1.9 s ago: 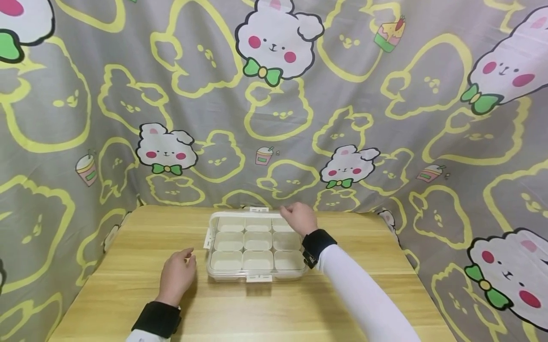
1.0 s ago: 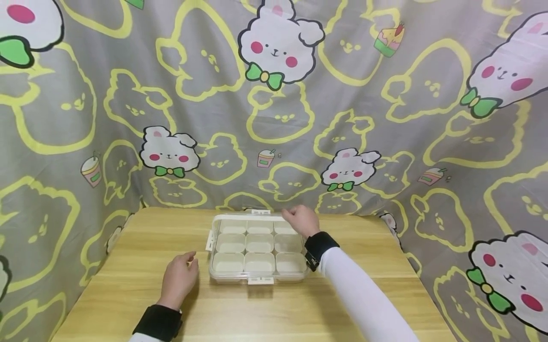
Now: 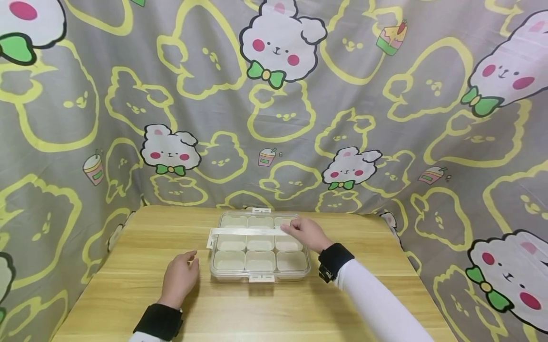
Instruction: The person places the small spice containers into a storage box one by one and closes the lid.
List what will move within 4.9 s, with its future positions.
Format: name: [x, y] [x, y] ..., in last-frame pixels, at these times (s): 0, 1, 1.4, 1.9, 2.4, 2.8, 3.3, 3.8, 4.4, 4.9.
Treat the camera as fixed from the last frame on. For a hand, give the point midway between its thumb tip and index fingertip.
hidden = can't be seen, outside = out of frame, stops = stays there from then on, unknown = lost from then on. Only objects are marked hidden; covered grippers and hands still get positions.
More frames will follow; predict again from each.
right hand: [291, 233] [291, 240] [290, 225] [293, 208] [291, 208] [293, 209] [295, 212] [301, 220] [299, 229] [298, 229]

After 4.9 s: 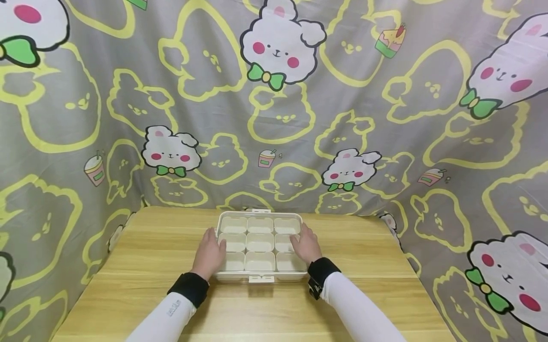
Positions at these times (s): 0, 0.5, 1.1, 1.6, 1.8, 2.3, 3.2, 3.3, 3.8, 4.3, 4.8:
cream compartment storage box with clear lid and handles: [260, 247] [260, 247] [260, 247] [261, 246] [260, 247] [261, 247] [261, 246] [262, 247] [264, 249] [270, 249] [274, 250]
left hand: [215, 236] [215, 237] [217, 237] [219, 236] [218, 237] [217, 238] [218, 261] [218, 261] [219, 253] [223, 241] [231, 231]
right hand: [298, 231] [300, 233] [297, 233] [297, 233] [297, 233] [300, 232] [292, 222] [293, 222] [302, 233] [314, 251] [314, 273]

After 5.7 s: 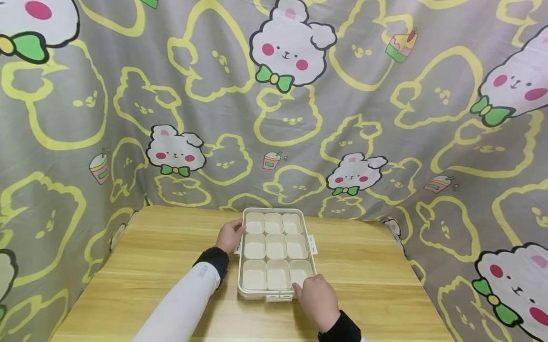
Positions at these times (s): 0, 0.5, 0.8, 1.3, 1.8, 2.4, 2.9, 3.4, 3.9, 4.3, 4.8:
left hand: [243, 225] [243, 223] [243, 230] [246, 237] [244, 238] [244, 238] [245, 238] [244, 238] [244, 238] [242, 239] [245, 259]
right hand: [303, 293] [307, 288] [312, 260] [303, 236] [303, 237] [303, 238] [303, 238] [302, 238] [304, 239] [305, 236] [303, 216]

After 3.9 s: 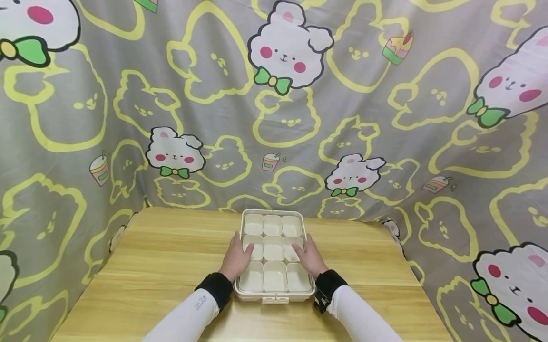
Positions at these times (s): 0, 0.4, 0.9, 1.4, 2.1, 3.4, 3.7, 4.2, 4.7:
left hand: [244, 239] [241, 240] [244, 260] [246, 281] [245, 279] [229, 245] [231, 236] [234, 229] [234, 228]
right hand: [303, 240] [304, 237] [302, 217] [292, 217] [297, 221] [331, 250] [332, 257] [329, 268] [327, 269]

